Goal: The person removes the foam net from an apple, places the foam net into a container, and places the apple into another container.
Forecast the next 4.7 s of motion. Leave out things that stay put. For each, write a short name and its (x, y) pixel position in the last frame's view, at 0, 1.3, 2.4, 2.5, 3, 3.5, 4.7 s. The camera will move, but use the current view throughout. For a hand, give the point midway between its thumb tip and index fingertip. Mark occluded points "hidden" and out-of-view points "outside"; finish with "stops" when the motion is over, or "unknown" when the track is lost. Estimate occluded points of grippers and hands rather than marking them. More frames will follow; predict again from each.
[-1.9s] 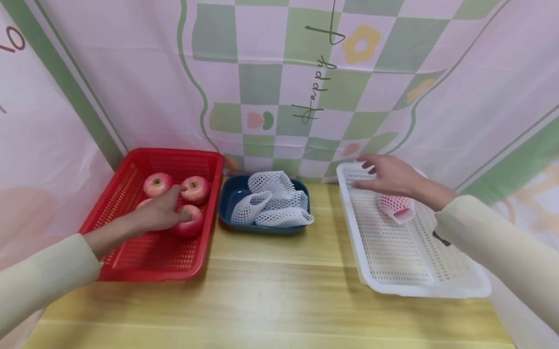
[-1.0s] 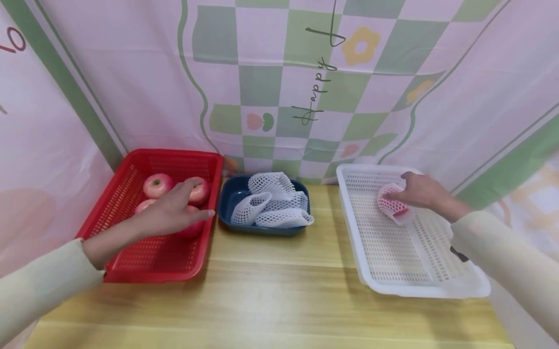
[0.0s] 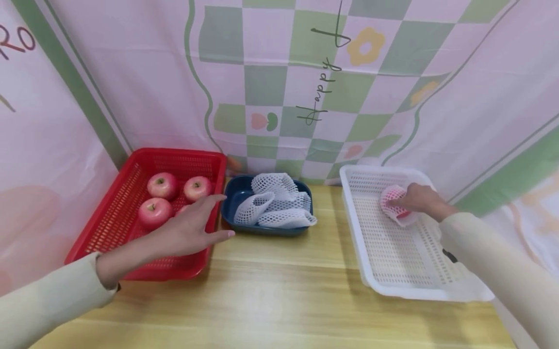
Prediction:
red apple: (396, 202) (392, 200) (366, 199) (362, 202) (344, 223) (332, 249) (309, 278)
white foam net: (397, 206) (395, 204) (363, 197) (358, 201) (341, 222) (328, 247) (306, 277)
left hand: (241, 215) (253, 236) (266, 252) (267, 255) (273, 263) (279, 266) (293, 271)
right hand: (409, 206) (405, 202) (373, 203) (369, 205) (352, 225) (340, 250) (319, 278)

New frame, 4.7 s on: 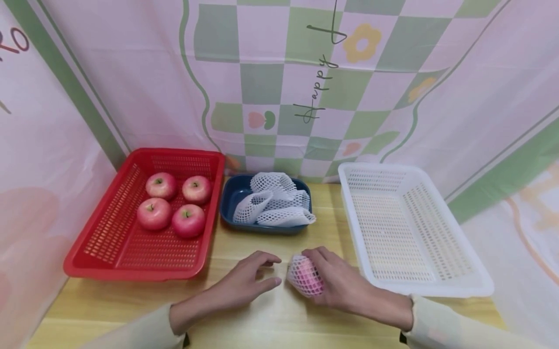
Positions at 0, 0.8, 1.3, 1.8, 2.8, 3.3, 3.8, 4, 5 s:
red apple: (308, 276) (300, 280) (300, 281) (300, 279) (289, 274) (283, 274) (274, 276) (272, 280) (226, 243)
white foam net: (305, 275) (298, 279) (297, 280) (298, 279) (298, 278) (300, 279) (303, 269) (303, 253) (258, 172)
left hand: (292, 270) (297, 269) (301, 274) (305, 275) (305, 275) (301, 274) (292, 273) (288, 276) (241, 239)
right hand: (318, 276) (312, 281) (310, 283) (310, 280) (308, 275) (315, 273) (329, 260) (327, 245) (284, 169)

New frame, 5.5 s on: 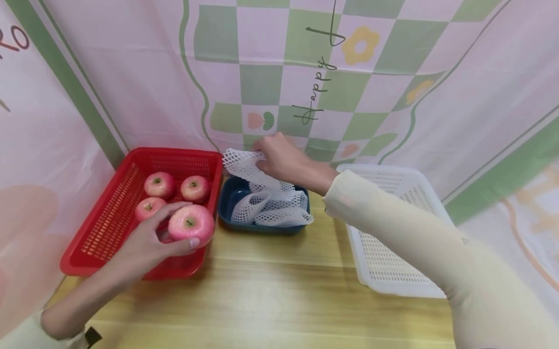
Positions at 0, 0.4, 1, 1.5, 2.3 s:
red apple: (191, 226) (180, 224) (175, 233) (177, 240) (180, 250)
white foam net: (245, 165) (241, 169) (238, 185) (240, 192) (239, 186)
left hand: (205, 220) (194, 219) (187, 226) (192, 234) (196, 247)
right hand: (267, 161) (263, 166) (262, 175) (262, 181) (255, 175)

